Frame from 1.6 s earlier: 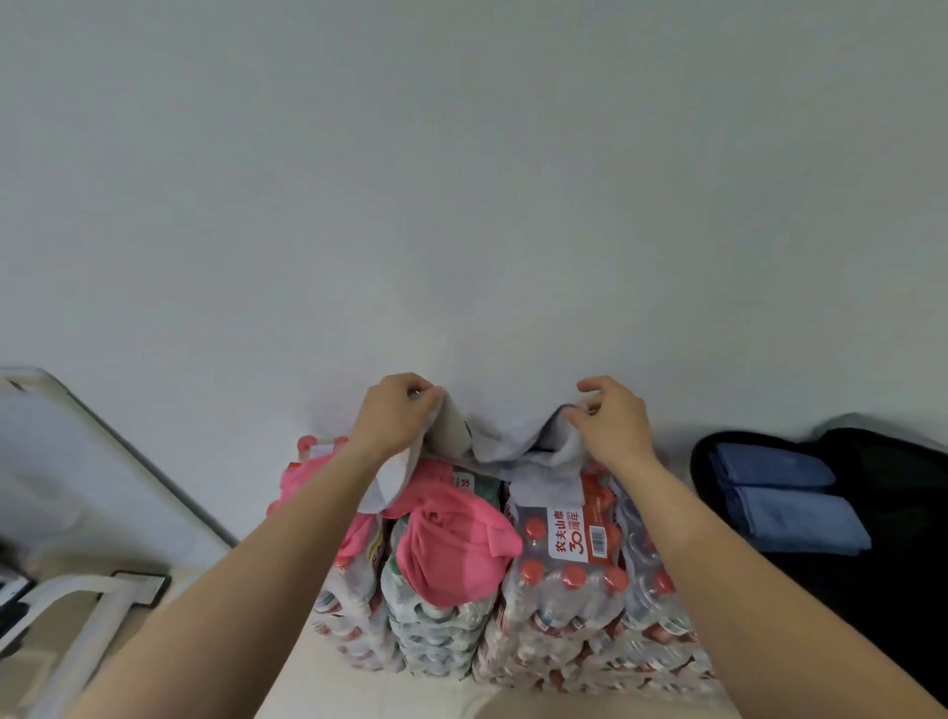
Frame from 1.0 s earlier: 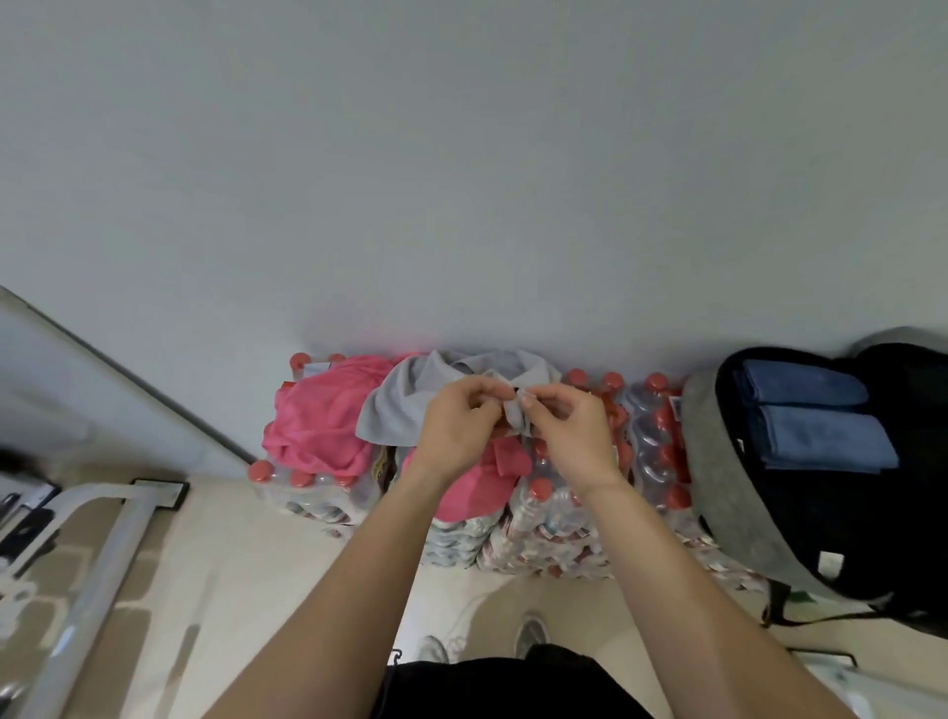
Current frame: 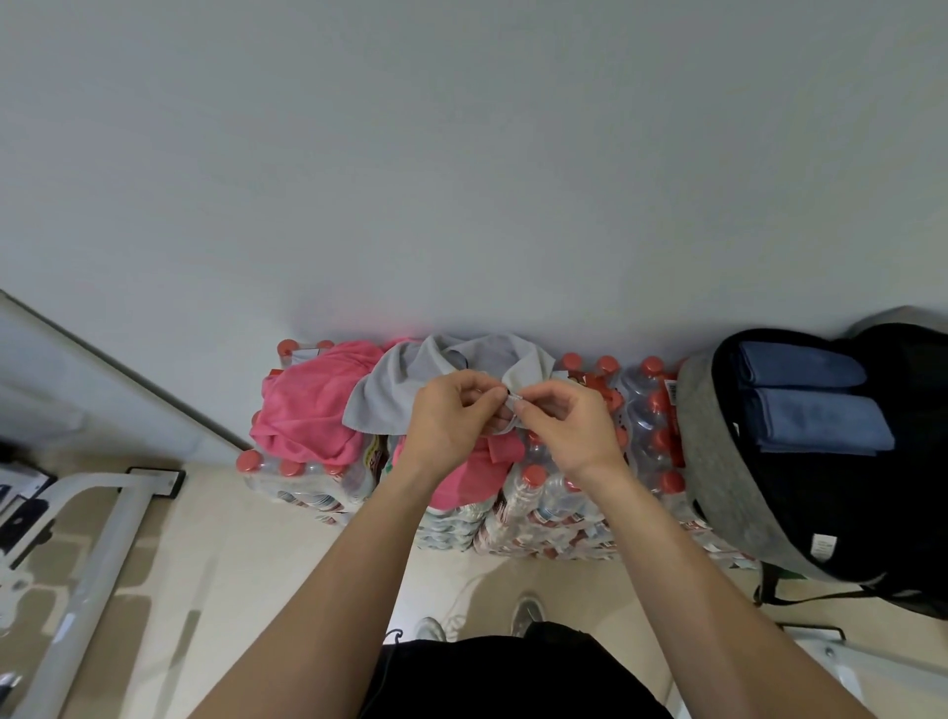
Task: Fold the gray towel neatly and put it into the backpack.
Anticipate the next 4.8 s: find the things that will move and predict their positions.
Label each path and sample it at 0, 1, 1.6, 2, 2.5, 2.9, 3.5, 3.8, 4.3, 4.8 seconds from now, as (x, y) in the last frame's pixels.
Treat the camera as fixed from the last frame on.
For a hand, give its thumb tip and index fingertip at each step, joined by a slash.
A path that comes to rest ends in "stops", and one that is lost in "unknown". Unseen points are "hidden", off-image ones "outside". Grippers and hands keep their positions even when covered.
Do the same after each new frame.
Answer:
gray towel: (444, 366) (544, 367) (516, 358) (515, 368) (521, 364) (530, 358) (538, 366) (537, 364) (519, 285) (527, 376)
left hand: (501, 393)/(505, 395) (558, 213)/(565, 226) (495, 256)/(508, 254) (485, 278)/(491, 272) (445, 322)/(457, 313) (407, 355)/(416, 347) (395, 354)/(413, 354) (422, 346)/(417, 337) (394, 198)/(401, 198) (411, 238)/(404, 235)
right hand: (513, 403)/(512, 399) (590, 198)/(580, 201) (541, 232)/(531, 237) (530, 245)/(518, 248) (564, 246)/(552, 250) (613, 233)/(601, 233) (674, 262)/(663, 259) (681, 260)/(669, 265) (705, 210)/(691, 212) (679, 234)/(671, 240)

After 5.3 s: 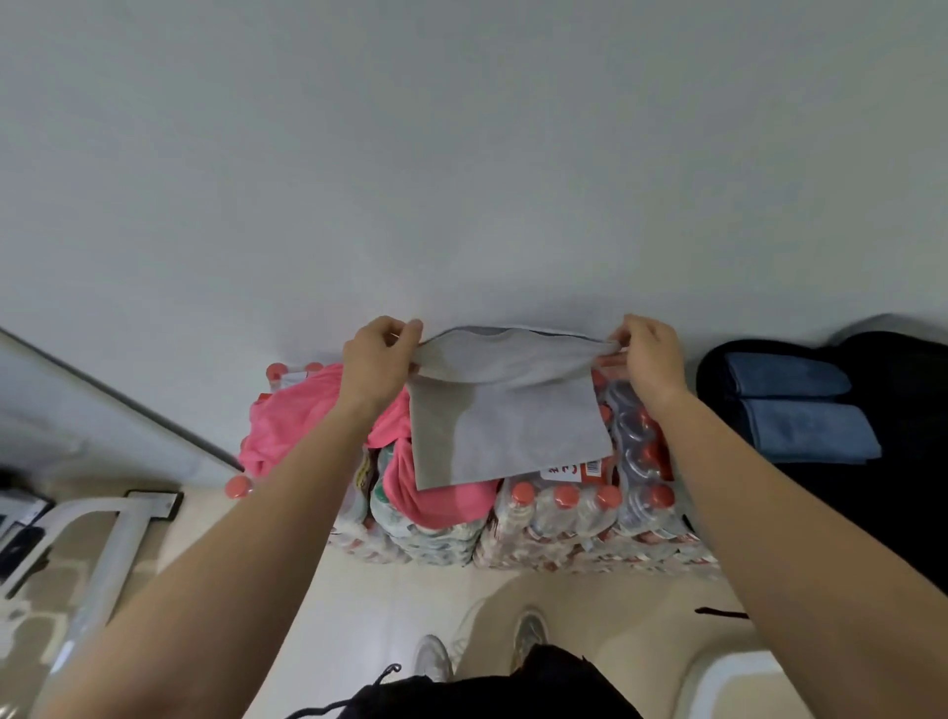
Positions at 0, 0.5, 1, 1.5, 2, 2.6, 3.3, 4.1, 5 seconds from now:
gray towel: (508, 405) (511, 420) (506, 427) (506, 426) (502, 427) (500, 426) (534, 421) (559, 417) (551, 444)
left hand: (416, 326)/(415, 343) (429, 452)/(433, 436) (428, 473)/(429, 468) (484, 436)/(459, 396) (419, 415)/(415, 389) (438, 392)/(418, 398) (526, 374)/(509, 373) (543, 387)/(546, 380) (542, 417)/(533, 393)
right hand: (626, 323)/(611, 341) (607, 428)/(607, 406) (599, 444)/(593, 421) (530, 427)/(528, 384) (523, 448)/(512, 392) (515, 460)/(502, 390) (547, 416)/(548, 377) (593, 403)/(588, 377) (558, 414)/(534, 357)

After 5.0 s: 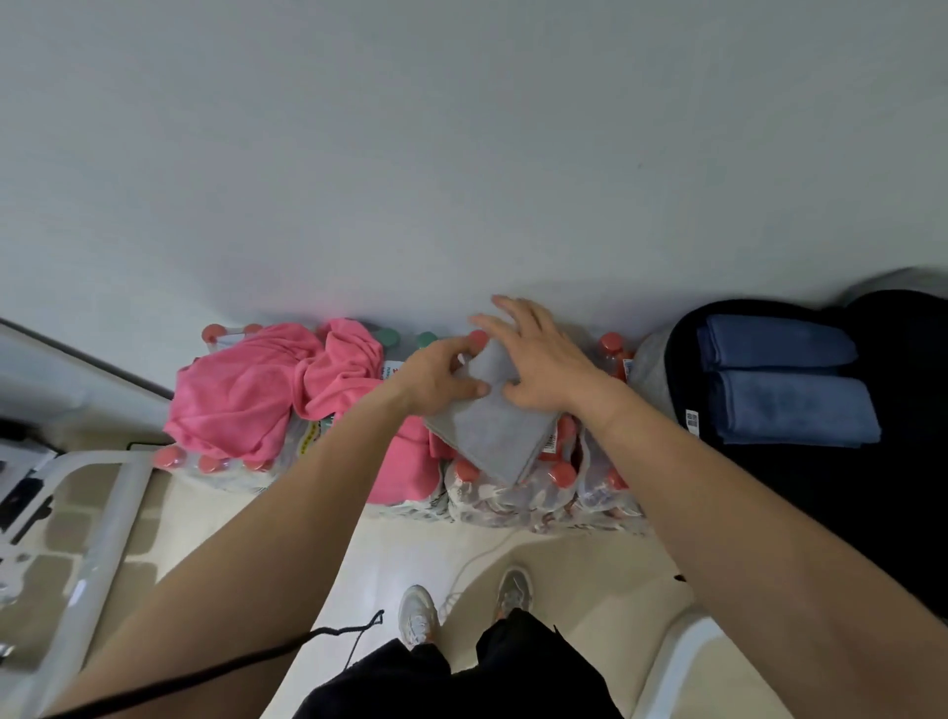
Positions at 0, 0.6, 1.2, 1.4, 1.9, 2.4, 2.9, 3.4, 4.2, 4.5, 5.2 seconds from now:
gray towel: (495, 418) (495, 422) (500, 415) (501, 413) (499, 433) (496, 443) (496, 446) (501, 444) (513, 421) (511, 419) (511, 427)
left hand: (485, 388)/(479, 360) (478, 378)/(463, 369) (453, 372)/(463, 363) (461, 364)/(463, 360) (457, 412)/(457, 399) (450, 448)/(453, 432) (474, 438)/(455, 451) (482, 444)/(488, 406) (493, 418)/(504, 383) (505, 416)/(506, 379) (503, 419)/(504, 384)
right hand: (505, 385)/(480, 319) (520, 401)/(536, 391) (550, 388)/(540, 352) (553, 387)/(538, 360) (561, 420)/(541, 408) (518, 476)/(536, 444) (517, 452)/(530, 450) (511, 451)/(521, 407) (526, 423)/(520, 387) (522, 417)/(530, 386) (512, 423)/(522, 387)

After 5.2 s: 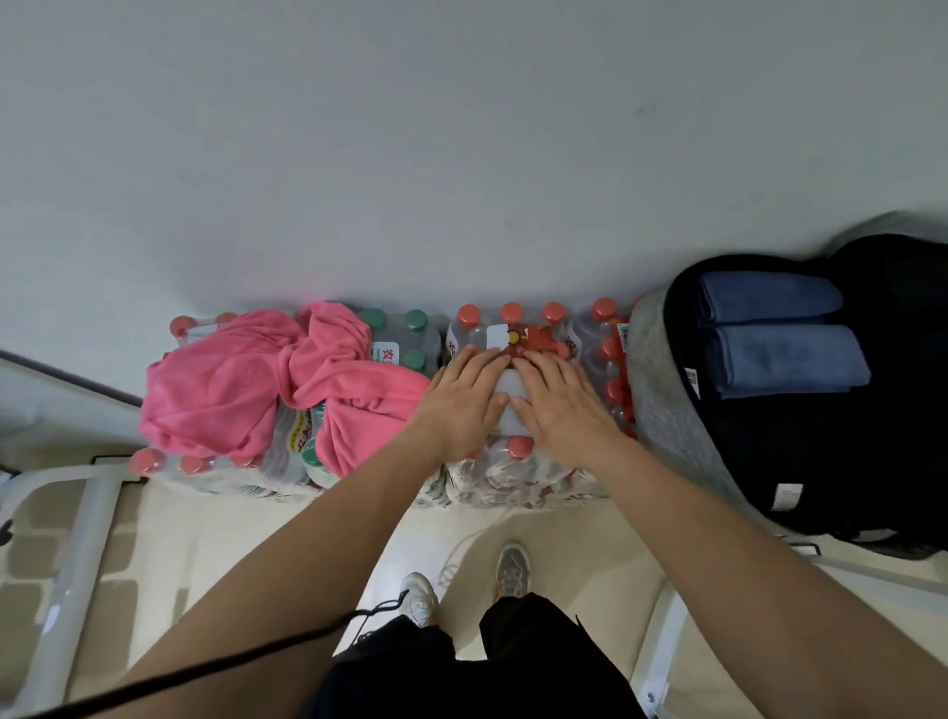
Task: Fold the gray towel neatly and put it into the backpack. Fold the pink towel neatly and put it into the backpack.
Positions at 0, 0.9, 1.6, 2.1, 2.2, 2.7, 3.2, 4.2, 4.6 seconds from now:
gray towel: (511, 400) (637, 400) (810, 424) (805, 410) (807, 411) (795, 410) (803, 421) stops
left hand: (503, 391)/(500, 357) (612, 390)/(589, 339) (753, 410)/(733, 384) (761, 399)/(745, 369) (768, 399)/(750, 365) (769, 407)/(778, 337) (764, 352)/(780, 306) (454, 351)/(463, 294) (268, 413)/(270, 385)
right hand: (514, 395)/(520, 358) (662, 404)/(706, 381) (823, 407)/(849, 413) (834, 403)/(863, 393) (833, 402)/(870, 383) (783, 408)/(806, 354) (779, 368)/(796, 323) (519, 366)/(540, 314) (355, 423)/(361, 373)

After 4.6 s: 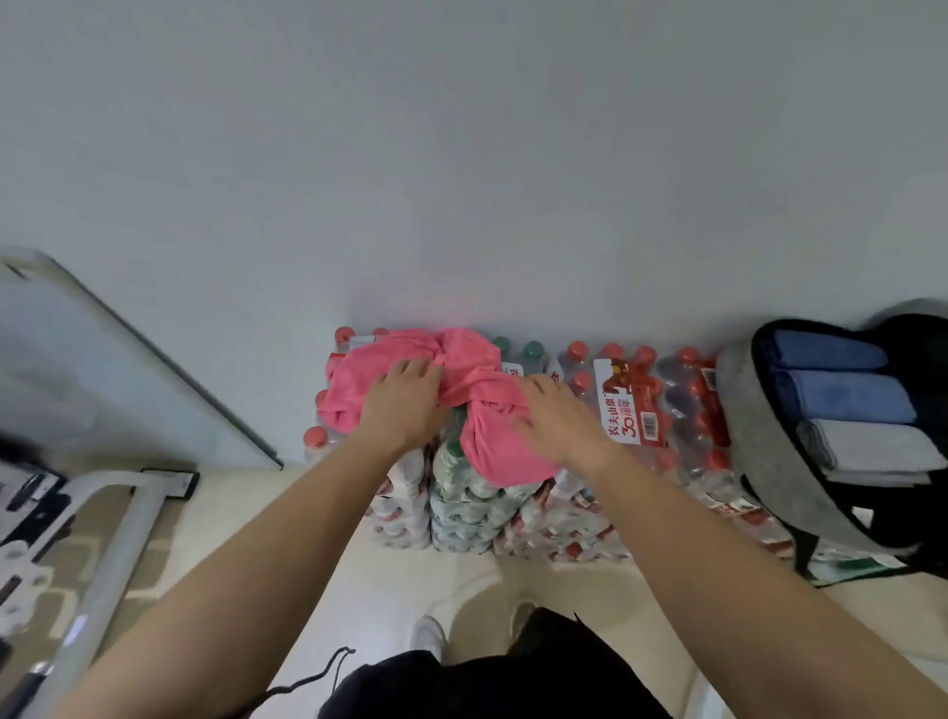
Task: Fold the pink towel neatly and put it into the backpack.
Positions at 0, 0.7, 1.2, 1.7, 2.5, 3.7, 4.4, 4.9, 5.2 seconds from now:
pink towel: (489, 408) (481, 407) (524, 351) (547, 231) (529, 302) (504, 361) (509, 356) (518, 359) (517, 358)
left hand: (445, 400)/(440, 380) (444, 406)/(437, 389) (486, 278)/(459, 296) (437, 140)/(422, 168) (536, 220)/(539, 233) (483, 350)/(477, 330) (502, 369)/(518, 350) (528, 361)/(524, 362) (529, 361)/(528, 365)
right hand: (515, 413)/(515, 377) (494, 395)/(492, 390) (555, 234)/(550, 239) (708, 68)/(702, 82) (569, 213)/(556, 213) (535, 342)/(531, 336) (530, 356)/(524, 348) (536, 368)/(527, 350) (537, 360)/(530, 352)

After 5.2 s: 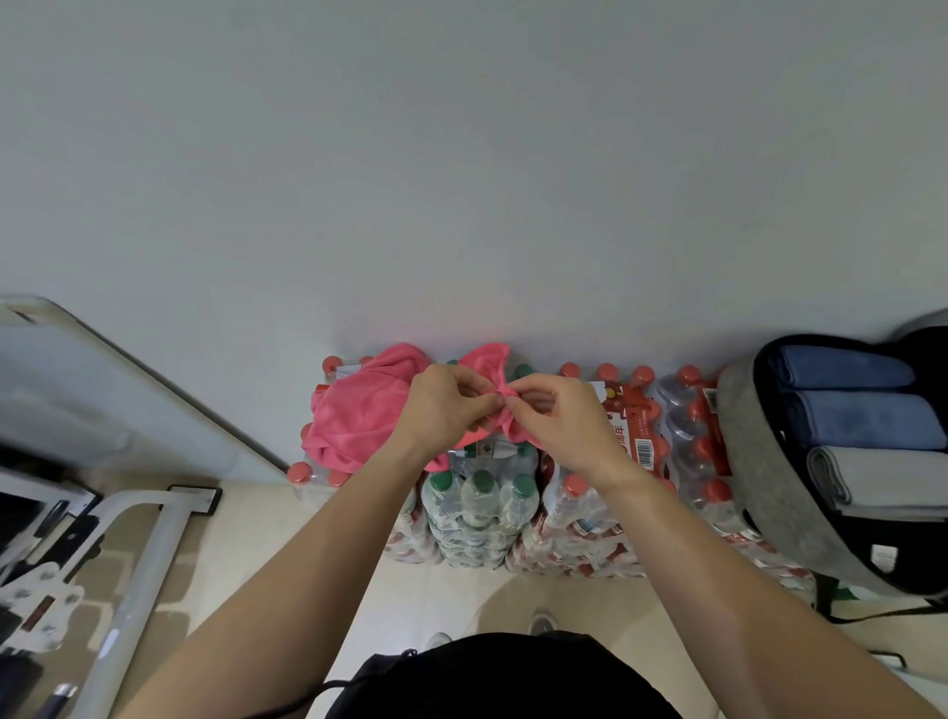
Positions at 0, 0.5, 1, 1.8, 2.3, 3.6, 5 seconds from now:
pink towel: (492, 394) (501, 405) (558, 364) (520, 355) (503, 338) (534, 393) (528, 397)
left hand: (500, 399)/(498, 404) (493, 360)/(479, 381) (515, 310)/(516, 303) (381, 336)/(396, 330) (402, 273)/(399, 279) (449, 335)/(450, 339) (562, 413)/(552, 421)
right hand: (507, 400)/(500, 391) (529, 367)/(517, 370) (574, 230)/(557, 229) (634, 243)/(623, 247) (641, 258)/(627, 260) (624, 355)/(620, 346) (592, 428)/(595, 424)

